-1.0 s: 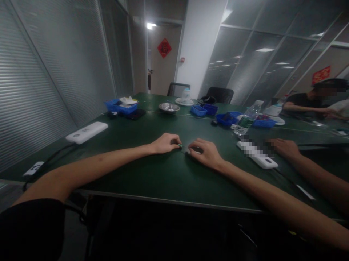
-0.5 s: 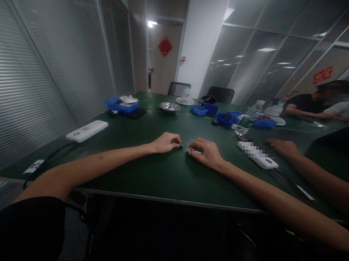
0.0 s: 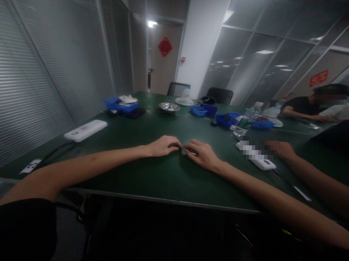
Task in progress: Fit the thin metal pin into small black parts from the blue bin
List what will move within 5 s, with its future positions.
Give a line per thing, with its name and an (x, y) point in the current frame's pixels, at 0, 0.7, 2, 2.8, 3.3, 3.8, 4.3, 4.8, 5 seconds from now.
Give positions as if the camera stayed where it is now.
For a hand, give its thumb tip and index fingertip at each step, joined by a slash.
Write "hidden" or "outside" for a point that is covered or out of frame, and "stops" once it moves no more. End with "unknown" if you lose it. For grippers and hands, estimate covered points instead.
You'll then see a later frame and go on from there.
thin metal pin: (184, 150) (190, 147) (183, 143) (183, 144) (180, 146) (175, 152) (174, 152) (177, 142) (176, 143)
small black part: (181, 149) (183, 148) (135, 122) (147, 129) (157, 134) (170, 153) (171, 154) (170, 151) (168, 150)
left hand: (179, 149)/(183, 149) (181, 150)/(184, 148) (135, 124)/(139, 123) unknown
right hand: (187, 153)/(184, 150) (193, 141)/(192, 141) (186, 144)/(185, 143) (186, 144)/(185, 143) (184, 148)/(181, 146) (182, 155)/(178, 153) (179, 157)/(172, 152) (181, 146)/(178, 144) (181, 147)/(178, 144)

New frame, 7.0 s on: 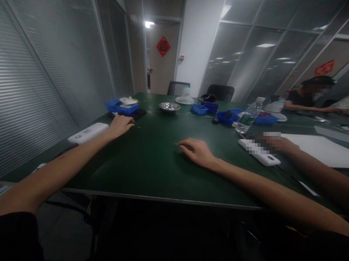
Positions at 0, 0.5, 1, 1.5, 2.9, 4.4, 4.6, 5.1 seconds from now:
thin metal pin: (177, 144) (177, 144) (177, 144) (177, 144) (177, 144) (174, 150) (174, 151) (177, 144)
small black part: hidden hidden (128, 123) (130, 123) (132, 125) (170, 152) stops
left hand: (134, 124)/(134, 123) (138, 124)/(138, 124) (129, 121)/(129, 120) (131, 123)/(131, 122) (132, 126)/(132, 124) (168, 154)/(172, 152) (169, 155)/(172, 152) (169, 155)/(172, 147)
right hand: (182, 147)/(179, 145) (182, 148)/(178, 145) (182, 148)/(178, 146) (182, 148)/(178, 146) (182, 149)/(178, 146) (180, 156)/(174, 152) (179, 156)/(173, 152) (182, 148)/(178, 146)

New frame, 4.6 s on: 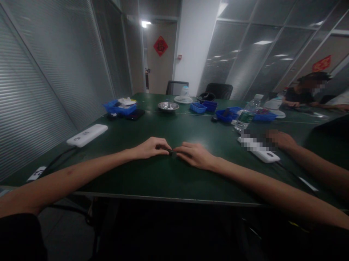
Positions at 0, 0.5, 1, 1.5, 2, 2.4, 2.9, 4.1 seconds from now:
thin metal pin: (174, 151) (177, 143) (174, 150) (174, 151) (179, 140) (176, 144) stops
small black part: (171, 152) (170, 151) (169, 152) (171, 152) (170, 150) (171, 151) (171, 151) (123, 124)
left hand: (169, 155)/(172, 152) (169, 155)/(172, 147) (170, 155)/(169, 150) (171, 155)/(171, 151) (169, 153)/(169, 150) (170, 154)/(172, 151) (168, 152)/(173, 149) (124, 125)/(124, 123)
right hand: (179, 156)/(173, 152) (181, 148)/(178, 146) (181, 154)/(177, 152) (179, 154)/(174, 151) (183, 142)/(181, 141) (181, 145)/(177, 147) stops

